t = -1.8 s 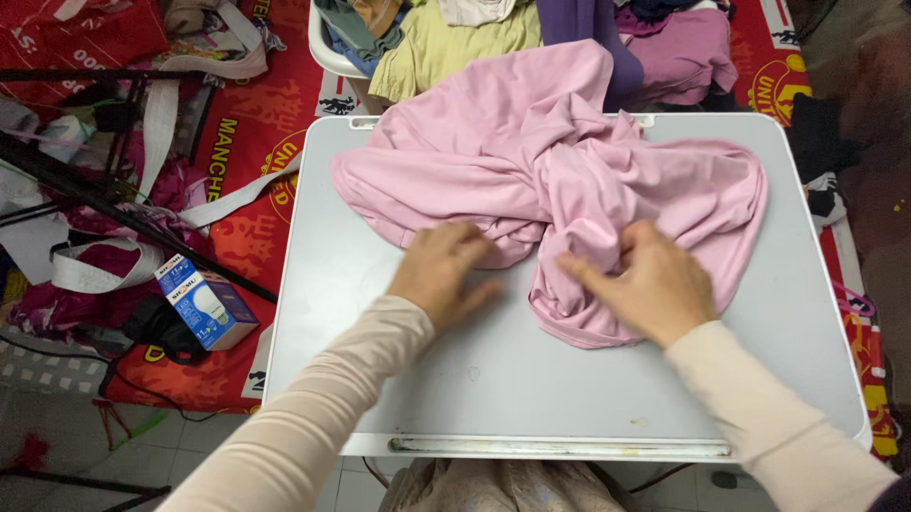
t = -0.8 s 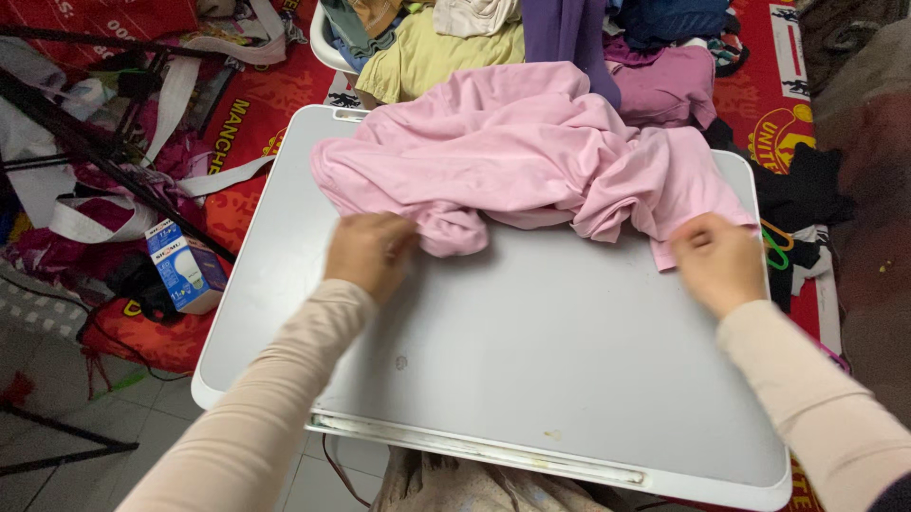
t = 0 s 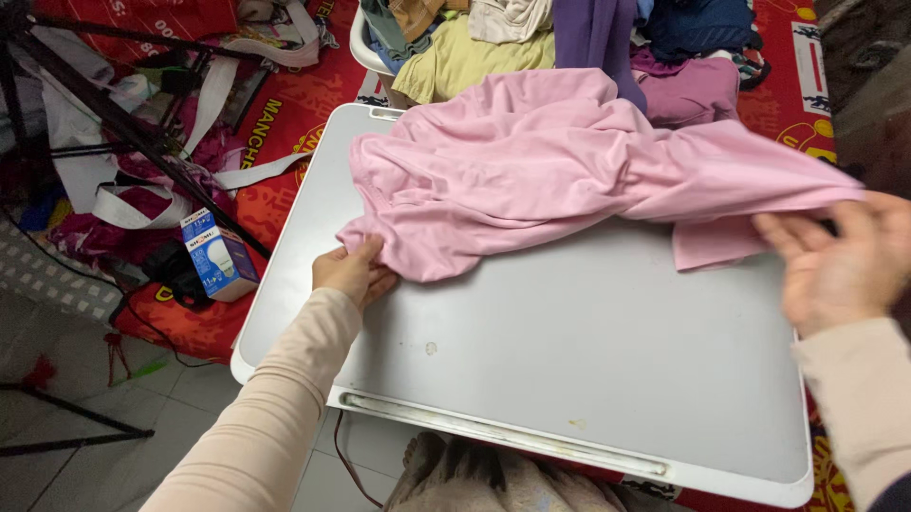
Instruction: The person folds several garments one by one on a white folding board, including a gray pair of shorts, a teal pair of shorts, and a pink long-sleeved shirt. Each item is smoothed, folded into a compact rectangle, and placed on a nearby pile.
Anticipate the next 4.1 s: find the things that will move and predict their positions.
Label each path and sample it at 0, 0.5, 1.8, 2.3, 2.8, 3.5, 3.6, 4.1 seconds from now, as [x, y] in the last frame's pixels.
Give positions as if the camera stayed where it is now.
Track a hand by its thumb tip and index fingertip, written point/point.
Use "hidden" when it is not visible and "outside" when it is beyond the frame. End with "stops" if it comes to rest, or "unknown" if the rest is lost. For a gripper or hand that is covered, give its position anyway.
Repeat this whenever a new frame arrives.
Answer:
pink shirt: [555, 171] [540, 205] [504, 193] [534, 203] [542, 184] [532, 185] [529, 188] [501, 196]
left hand: [361, 223]/[368, 231] [330, 185]/[345, 187] [260, 225]/[271, 211] [336, 243]/[300, 251] [359, 212]/[362, 217] [306, 187]/[291, 212] [313, 201]/[295, 229] [241, 197]/[248, 204]
right hand: [832, 213]/[838, 203] [740, 272]/[790, 251] [540, 246]/[554, 244] [699, 281]/[707, 296] [811, 181]/[770, 161] [745, 242]/[760, 243] [747, 261]/[754, 262] [807, 267]/[782, 243]

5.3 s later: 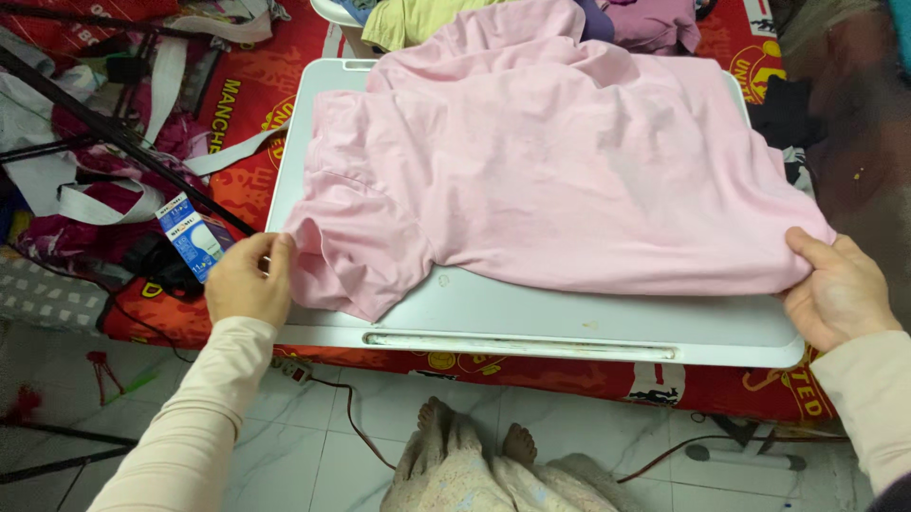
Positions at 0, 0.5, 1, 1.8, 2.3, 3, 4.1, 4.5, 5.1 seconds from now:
pink shirt: [548, 171] [539, 146] [546, 158] [561, 159] [549, 154] [558, 155] [570, 158] [575, 173] [577, 163]
left hand: [285, 238]/[280, 242] [195, 209]/[204, 222] [281, 237]/[276, 242] [366, 254]/[361, 237] [664, 227]/[686, 191] [715, 182]/[715, 177] [592, 237]/[603, 222] [511, 247]/[506, 225] [372, 242]/[364, 236]
right hand: [799, 231]/[785, 212] [817, 166]/[798, 163] [789, 218]/[776, 208] [752, 231]/[730, 223] [675, 209]/[681, 198] [744, 216]/[780, 202] [860, 214]/[837, 205] [894, 205]/[881, 201] outside

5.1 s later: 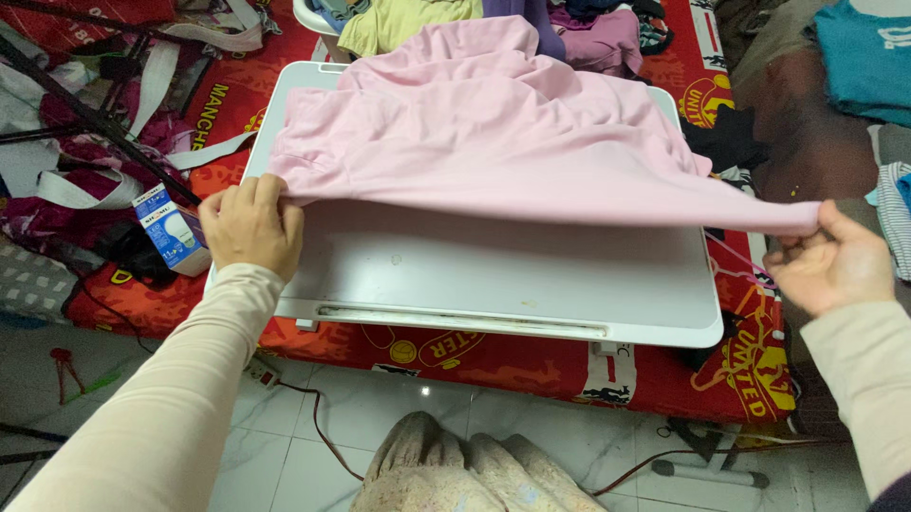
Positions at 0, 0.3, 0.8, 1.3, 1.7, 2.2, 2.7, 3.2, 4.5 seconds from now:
pink shirt: [484, 142] [483, 180] [470, 184] [468, 188] [461, 184] [463, 189] [472, 201] [484, 223] [489, 213]
left hand: [292, 207]/[286, 202] [295, 245]/[288, 262] [244, 216]/[228, 221] [244, 220]/[206, 237] [266, 162]/[267, 177] [218, 195]/[222, 204] [245, 152]/[231, 146] [472, 185]/[457, 146] [442, 19]/[436, 30]
right hand: [811, 208]/[795, 211] [727, 282]/[722, 290] [715, 287]/[728, 294] [706, 308]/[725, 332] [673, 235]/[675, 236] [730, 289]/[723, 273] [734, 199]/[734, 211] [612, 137]/[636, 130] [643, 139]/[640, 141]

